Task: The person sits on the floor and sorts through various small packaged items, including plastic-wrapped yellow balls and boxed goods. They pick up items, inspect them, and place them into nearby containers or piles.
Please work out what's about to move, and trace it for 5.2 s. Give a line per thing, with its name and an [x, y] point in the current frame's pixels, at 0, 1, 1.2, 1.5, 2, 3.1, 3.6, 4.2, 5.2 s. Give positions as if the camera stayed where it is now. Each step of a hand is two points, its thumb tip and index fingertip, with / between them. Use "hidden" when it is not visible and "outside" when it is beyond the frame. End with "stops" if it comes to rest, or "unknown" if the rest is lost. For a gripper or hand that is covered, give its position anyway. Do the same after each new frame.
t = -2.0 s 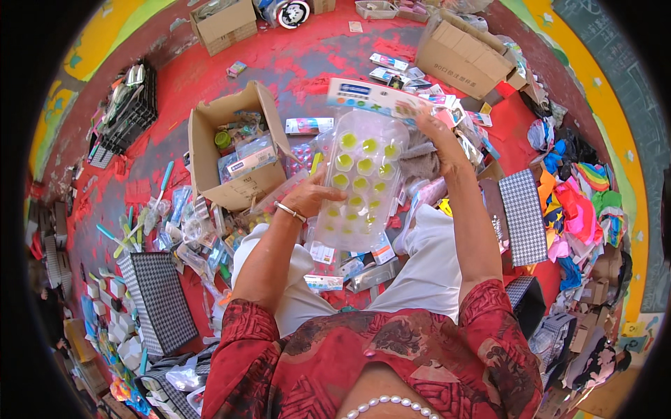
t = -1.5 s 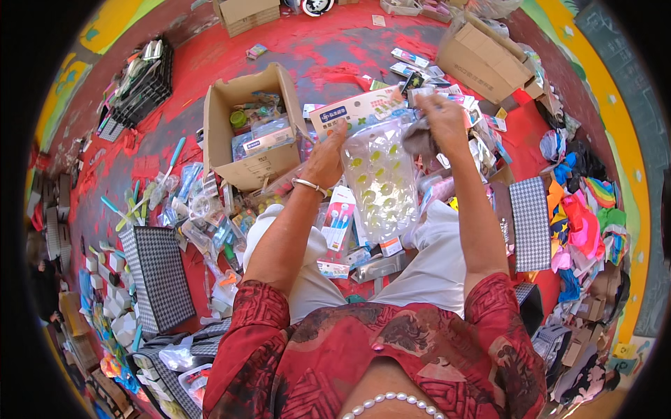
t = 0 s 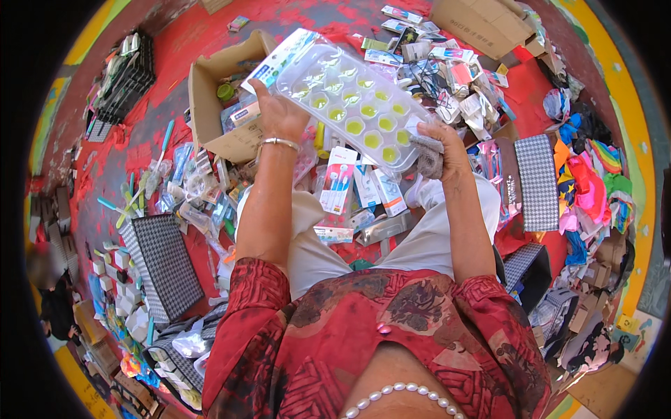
yellow ice tray in bag with header card: [346, 105] [325, 80] [314, 80] [333, 78] [351, 65] [352, 122] [339, 111] [325, 104] [320, 84]
gray wiping cloth: [428, 156] [430, 83] [383, 90] [431, 130] hidden [313, 119] [394, 59] [323, 103] [410, 132]
left hand: [266, 77]/[293, 63] [332, 94]/[327, 77] [331, 95]/[330, 78] [338, 95]/[341, 75] [290, 76]/[337, 60] [309, 82]/[358, 80] [288, 98]/[360, 83] [276, 83]/[324, 66] [277, 86]/[305, 64]
right hand: [420, 125]/[412, 120] [443, 61]/[447, 64] [384, 101]/[385, 97] [449, 85]/[422, 88] [369, 129]/[372, 92] [316, 96]/[308, 86] [395, 45]/[398, 40] [322, 117]/[315, 107] [414, 99]/[407, 99]

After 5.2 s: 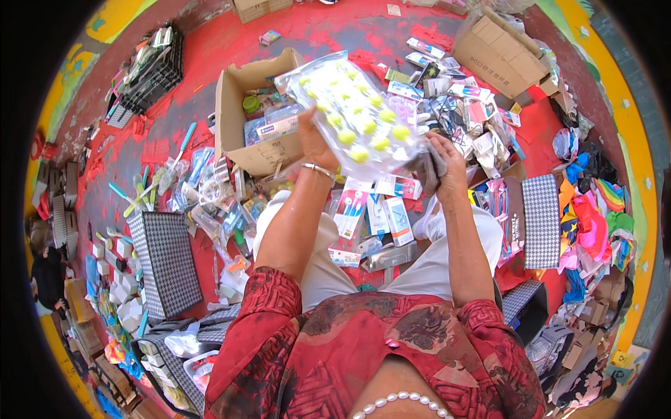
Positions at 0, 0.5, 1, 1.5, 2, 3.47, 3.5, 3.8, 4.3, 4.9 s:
yellow ice tray in bag with header card: [351, 113] [370, 119] [389, 146] [410, 152] [423, 181] [408, 116] [407, 113] [481, 70] [539, 317] [453, 313]
gray wiping cloth: [428, 168] [432, 178] [430, 115] [467, 149] [479, 161] hidden hidden hidden [496, 306] [419, 304]
left hand: [311, 110]/[338, 92] [348, 123]/[362, 111] [381, 151]/[394, 127] [396, 175]/[402, 148] [391, 134]/[395, 112] [318, 68]/[346, 76] [305, 53]/[349, 70] [584, 127]/[547, 60] [562, 168]/[552, 142] [452, 153]/[452, 141]
right hand: [434, 137]/[427, 136] [417, 161]/[416, 146] [427, 104]/[431, 95] [479, 93]/[452, 102] [476, 108]/[466, 108] [409, 181]/[434, 137] [405, 177]/[432, 129] [472, 148]/[499, 128] [514, 307]/[512, 299] [431, 307]/[427, 305]

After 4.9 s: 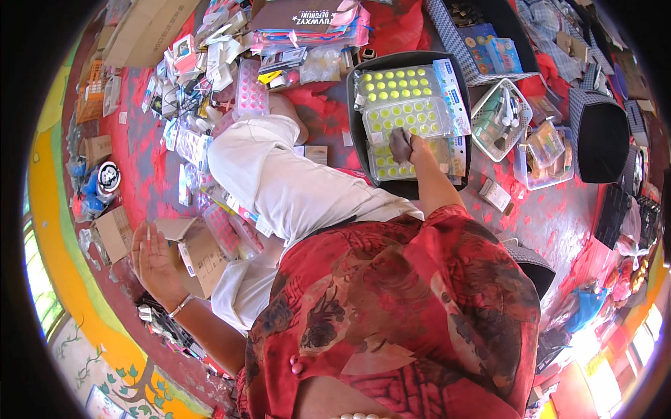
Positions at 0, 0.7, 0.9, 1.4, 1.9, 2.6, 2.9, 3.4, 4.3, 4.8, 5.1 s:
yellow ice tray in bag with header card: [411, 120] [411, 119] [409, 95] stops
gray wiping cloth: [399, 145] [409, 150] [411, 149] [343, 24] [300, 107] [268, 192] [261, 171] [249, 138] [232, 178] [249, 135] [248, 124]
carded pink and blue spoon pack: hidden hidden hidden hidden hidden [256, 192] [278, 183] stops
pink ice tray with blue header card: hidden hidden hidden [210, 173] [210, 173] [210, 173] [210, 173] [210, 173] [206, 176] [217, 181] [217, 186]
left hand: [139, 245]/[139, 227] [156, 241]/[157, 227] [166, 257]/[164, 241] [174, 255]/[172, 247] [168, 258]/[170, 255] [168, 272]/[169, 267] [167, 269]/[167, 263] [169, 267]/[169, 262] [173, 233]/[175, 228] stops
right hand: [408, 132]/[405, 134] [417, 133]/[419, 141] [411, 127]/[420, 111] [323, 7]/[330, 7] [214, 192]/[216, 188] [277, 211]/[266, 215] [289, 183]/[282, 191] [235, 147]/[235, 139] [225, 175]/[224, 174] [236, 134]/[232, 128] [249, 111]/[247, 107]

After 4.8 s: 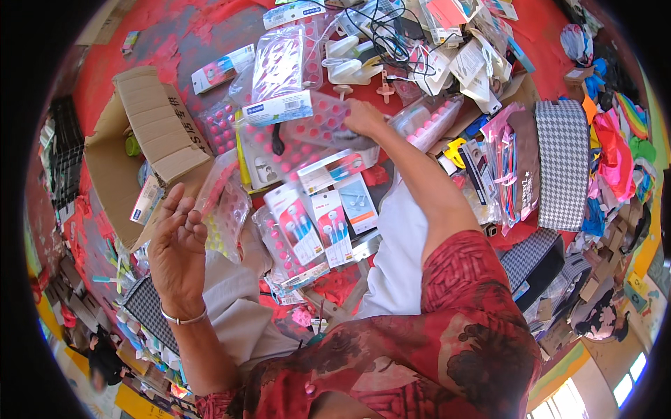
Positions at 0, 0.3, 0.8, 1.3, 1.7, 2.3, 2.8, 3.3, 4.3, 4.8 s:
gray wiping cloth: [356, 139] [373, 135] [405, 127] [373, 49] [381, 106] [386, 106] [352, 66] [377, 163] [443, 110] [400, 119]
pink ice tray in clear bag: hidden hidden hidden hidden hidden hidden [394, 37] [392, 100] [344, 163] [344, 163]
white carded package: hidden hidden hidden [485, 79] [485, 79] [485, 79] [485, 79] [485, 79] [463, 73] [396, 69]
long white box: hidden hidden hidden [433, 67] [400, 75] hidden hidden [399, 100] stops
left hand: [176, 212]/[180, 186] [177, 216]/[182, 190] [179, 216]/[181, 192] [191, 211]/[193, 189] [196, 210]/[199, 188] [200, 206]/[204, 188] [207, 203]/[210, 184] [217, 201]/[222, 185] [223, 201]/[230, 187] [230, 202]/[236, 188]
right hand: [349, 119]/[350, 103] [388, 123]/[388, 112] [394, 116]/[389, 120] [400, 46]/[393, 40] [386, 84]/[388, 94] [405, 87]/[408, 95] [381, 40]/[380, 48] [381, 128]/[392, 137] [455, 85]/[468, 94] [393, 92]/[393, 85]

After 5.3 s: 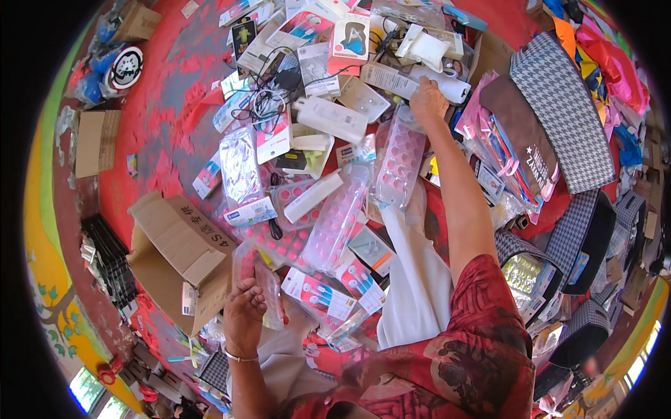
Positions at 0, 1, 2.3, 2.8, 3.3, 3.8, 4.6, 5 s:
gray wiping cloth: [412, 117] [402, 130] hidden [402, 139] [372, 188] [301, 287] [178, 299] [223, 274]
yellow ice tray in clear bag: hidden [402, 95] [299, 70] [334, 72] [251, 123] [195, 319] [263, 336] [267, 352]
left hand: [246, 292]/[249, 282] [253, 289]/[257, 280] [258, 292]/[263, 282] [261, 297]/[266, 286] [227, 297]/[232, 272] [187, 329]/[180, 300] [248, 344]/[234, 302] [252, 348]/[237, 319]
right hand: [417, 93]/[423, 80] [411, 115]/[407, 119] [345, 137]/[350, 132] [413, 98]/[412, 88] [330, 153]/[324, 152] [230, 265]/[244, 249] [124, 283]/[129, 258] [217, 255]/[214, 249]

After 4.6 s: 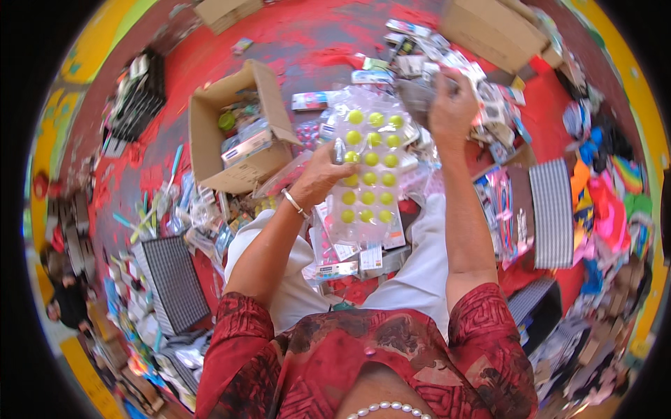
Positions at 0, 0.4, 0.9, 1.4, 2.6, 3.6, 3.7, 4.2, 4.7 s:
gray wiping cloth: [417, 96] [383, 123] [341, 163] [370, 185] [375, 135] [428, 113] [467, 107] [417, 107] [368, 129]
yellow ice tray in clear bag: [369, 173] [353, 189] [338, 162] [303, 107] [356, 182] [365, 197] [361, 196] [345, 175] [345, 192]
left hand: [360, 167]/[359, 146] [344, 179]/[344, 158] [325, 151]/[327, 141] [290, 116]/[282, 103] [355, 187]/[361, 150] [353, 203]/[364, 162] [353, 202]/[363, 160] [342, 183]/[346, 135] [335, 190]/[328, 146]
right hand: [435, 70]/[435, 70] [396, 112]/[395, 110] [343, 165]/[340, 159] [371, 139]/[353, 149] [379, 122]/[387, 108] [432, 88]/[422, 84] [479, 86]/[462, 76] [416, 84]/[409, 85] [356, 135]/[351, 125]

